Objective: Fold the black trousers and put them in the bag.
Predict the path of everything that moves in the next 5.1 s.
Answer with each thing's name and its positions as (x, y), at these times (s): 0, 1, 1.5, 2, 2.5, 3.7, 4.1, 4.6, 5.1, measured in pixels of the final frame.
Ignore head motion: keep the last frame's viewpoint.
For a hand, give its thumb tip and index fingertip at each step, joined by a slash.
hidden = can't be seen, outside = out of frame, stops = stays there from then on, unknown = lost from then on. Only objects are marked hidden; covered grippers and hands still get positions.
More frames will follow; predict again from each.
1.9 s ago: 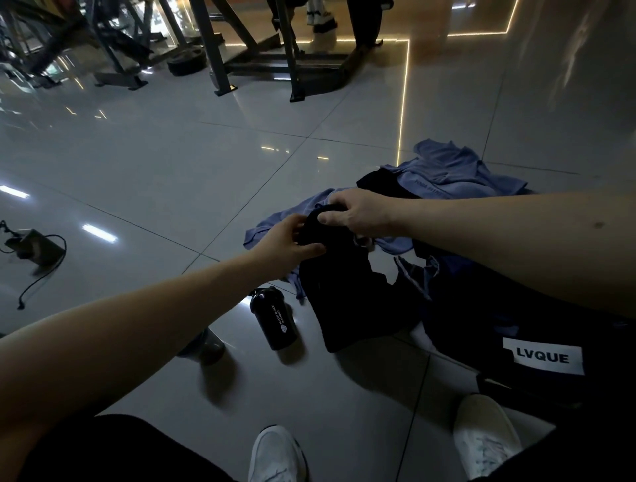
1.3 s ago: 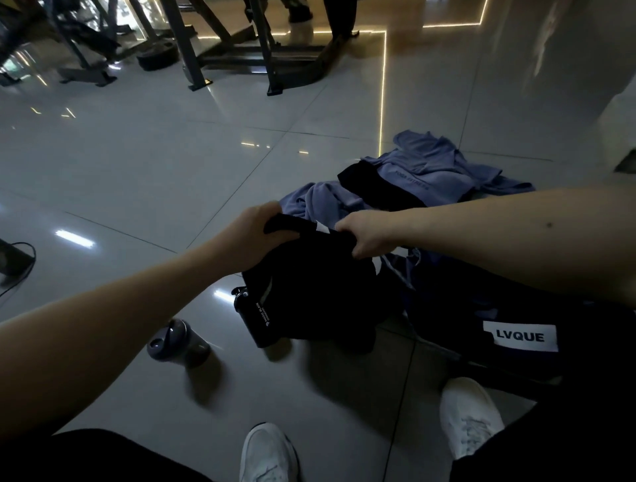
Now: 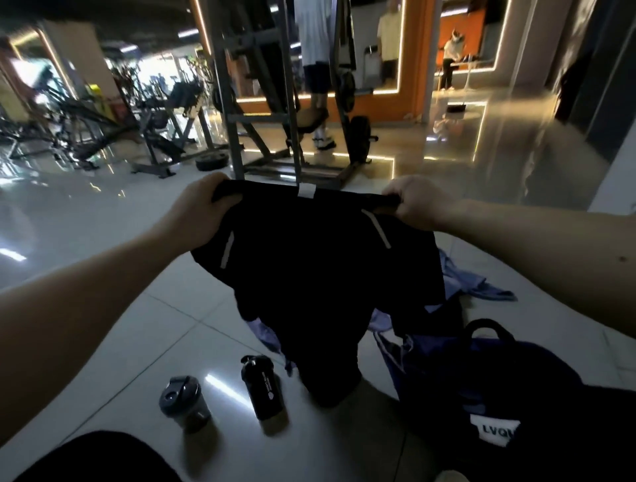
black garment with reflective stripes: (318, 268) (317, 332) (318, 354) (327, 369) (322, 374) (319, 405) stops
black shaker bottle: (261, 386) hidden hidden hidden hidden (233, 370) (201, 352) (118, 385) (117, 437)
left hand: (238, 193)/(232, 195) (248, 248)/(230, 251) (265, 287)/(261, 283) (278, 310)/(275, 310) (256, 357)/(255, 355) (242, 344)/(221, 365) (208, 325)/(196, 336) (126, 387)/(91, 380) (132, 443)/(87, 433)
right hand: (381, 213)/(383, 212) (370, 236)/(369, 237) (357, 270)/(355, 273) (336, 296)/(335, 290) (279, 357)/(281, 346) (244, 338)/(249, 347) (194, 318)/(204, 326) (108, 385)/(122, 365) (121, 439)/(117, 418)

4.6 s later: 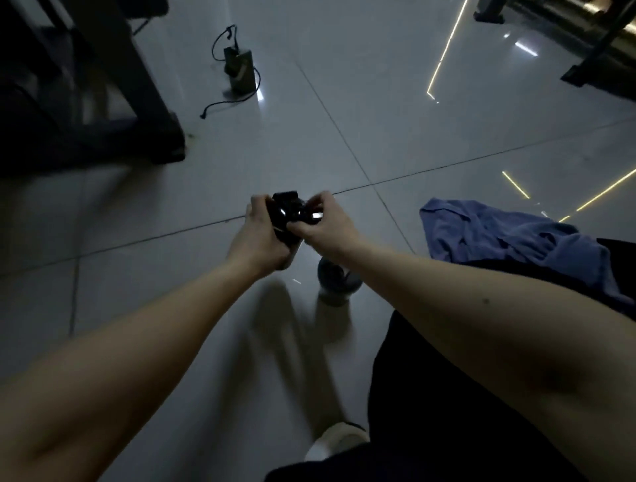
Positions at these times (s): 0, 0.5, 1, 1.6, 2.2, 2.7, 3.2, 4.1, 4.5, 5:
black garment with reflective stripes: (447, 398) (447, 398) (447, 398) (447, 398) (479, 372) (478, 374) (497, 375) (490, 415) (465, 380) (458, 371)
black shaker bottle: (289, 224) (265, 267) stops
left hand: (301, 239)/(273, 205) (280, 291)/(246, 248) (353, 248)/(348, 204) (406, 469)/(412, 439) (373, 429)/(394, 429) (369, 399)/(373, 396) (381, 408)/(377, 386) (377, 423)/(385, 405) (427, 301)/(429, 295) (434, 299)/(430, 292)
right hand: (288, 225)/(306, 209) (275, 285)/(278, 259) (348, 248)/(353, 218) (481, 430)/(480, 413) outside outside outside outside (595, 411)/(585, 414) (576, 371)/(576, 365)

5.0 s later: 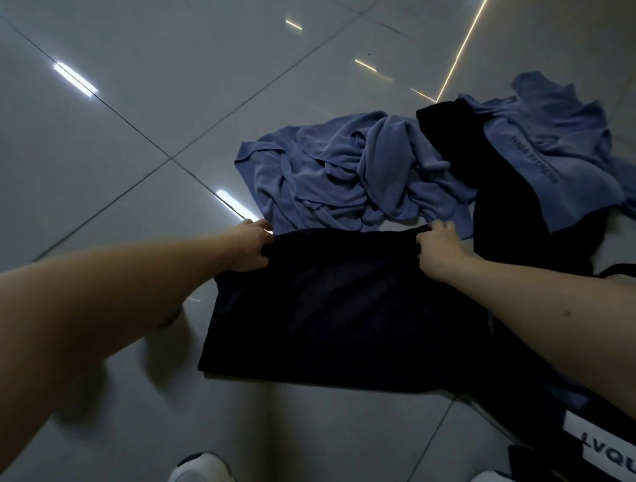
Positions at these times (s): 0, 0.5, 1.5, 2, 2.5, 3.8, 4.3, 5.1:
black garment with reflective stripes: (338, 308) (325, 297) (321, 290) (317, 318) (314, 314) (302, 319) stops
left hand: (265, 261)/(266, 252) (246, 227)/(241, 213) (343, 362)/(346, 338) (320, 403)/(323, 387) (403, 416)/(397, 395) (401, 440)/(404, 413) (401, 461)/(408, 436) (413, 453)/(426, 428)
right hand: (422, 257)/(422, 250) (425, 250)/(425, 246) (412, 346)/(441, 341) (393, 396)/(405, 386) (405, 397)/(406, 395) (382, 310)/(415, 260) (401, 322)/(420, 266) (378, 329)/(421, 271)

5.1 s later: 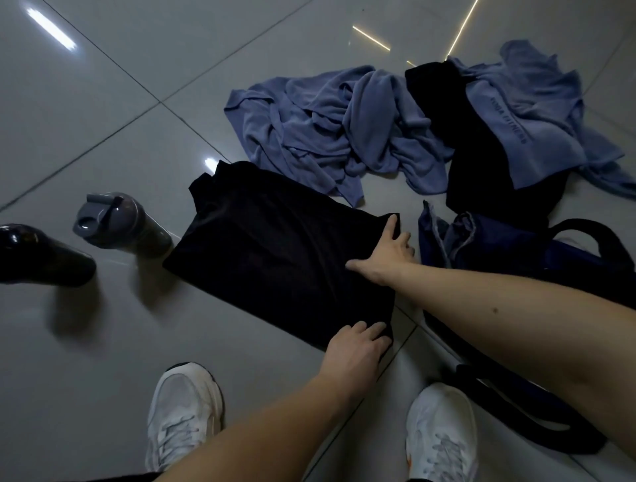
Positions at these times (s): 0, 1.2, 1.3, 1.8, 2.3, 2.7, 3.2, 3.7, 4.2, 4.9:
black garment with reflective stripes: (283, 253) (287, 258) (291, 258) (328, 300) (300, 305) (294, 300) (289, 293) (297, 285) (298, 276) (295, 285)
left hand: (374, 364)/(388, 346) (369, 350)/(380, 326) (372, 356)/(381, 332) (433, 382)/(428, 364) (287, 340)/(280, 341) (244, 338)/(237, 327) (236, 332)/(232, 322) (253, 349)/(267, 321) (260, 338)/(264, 321) (262, 243)/(251, 238)
right hand: (352, 266)/(394, 216) (397, 238)/(403, 223) (395, 230)/(400, 214) (439, 217)/(446, 195) (312, 212)/(318, 195) (266, 230)/(272, 214) (309, 293)/(302, 282) (327, 380)/(324, 348) (335, 342)/(337, 337) (345, 253)/(348, 256)

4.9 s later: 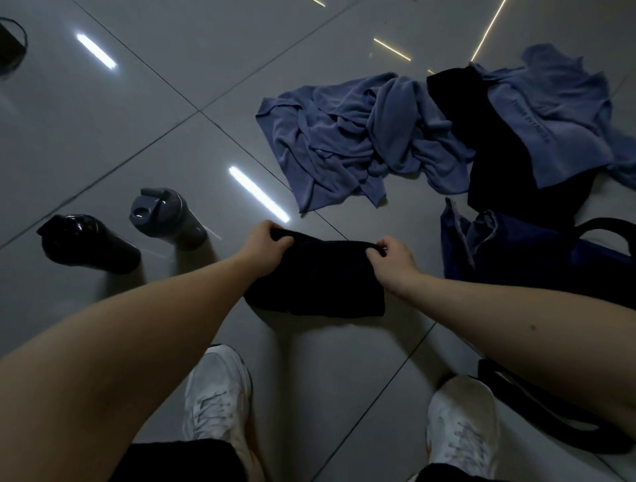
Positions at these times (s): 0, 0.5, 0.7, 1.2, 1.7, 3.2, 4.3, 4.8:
black garment with reflective stripes: (320, 276) (321, 277) (316, 276) (316, 272) (312, 269) (601, 268) (612, 347) (615, 318)
navy LVQUE duffel bag: (547, 273) (547, 273) (547, 273) (547, 273) (547, 273) (547, 273) (547, 273) (539, 306)
left hand: (291, 236)/(281, 232) (312, 291)/(311, 264) (294, 287)/(301, 269) (299, 270)/(294, 257) (292, 271)/(260, 276) (583, 261)/(548, 240) (585, 338)/(599, 320) (532, 333)/(529, 308)
right hand: (368, 247)/(371, 250) (359, 277)/(386, 271) (355, 284)/(367, 281) (350, 271)/(361, 269) (347, 255)/(358, 249) (626, 284)/(635, 265) (619, 378)/(635, 329) (626, 331)/outside

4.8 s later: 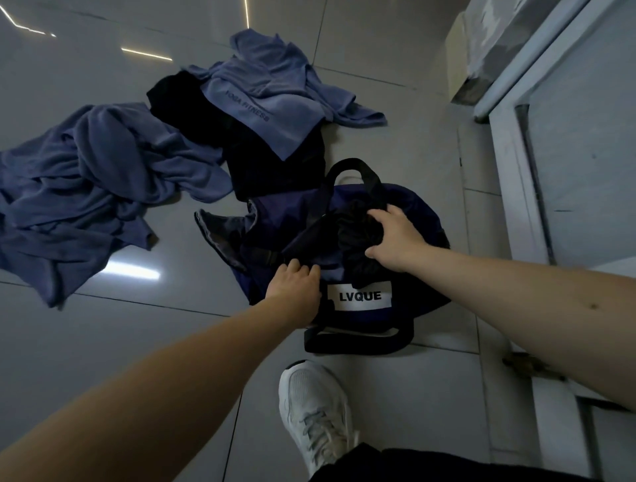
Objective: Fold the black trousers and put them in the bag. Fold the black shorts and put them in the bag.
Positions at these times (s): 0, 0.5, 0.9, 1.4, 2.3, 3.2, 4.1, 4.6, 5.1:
black garment with reflective stripes: (360, 244) (333, 241) (327, 259) (319, 261) (312, 260) hidden hidden hidden hidden
black shorts: (243, 144) (243, 144) (243, 144) (243, 144) (243, 144) (243, 144) (246, 151) (250, 143) (261, 77)
navy LVQUE duffel bag: (338, 253) (337, 257) (339, 258) (336, 260) (332, 264) (351, 271) stops
left hand: (319, 290)/(313, 268) (325, 309)/(332, 303) (316, 304)/(320, 298) (289, 301)/(286, 286) (291, 292)/(282, 274) (255, 283)/(267, 269) (227, 191)/(225, 193) (253, 160)/(252, 164) outside
right hand: (367, 250)/(371, 208) (345, 241)/(350, 212) (340, 279)/(328, 240) (332, 277)/(326, 244) (311, 304)/(293, 258) (337, 282)/(330, 250) (256, 197)/(270, 182) (271, 165)/(277, 169) outside

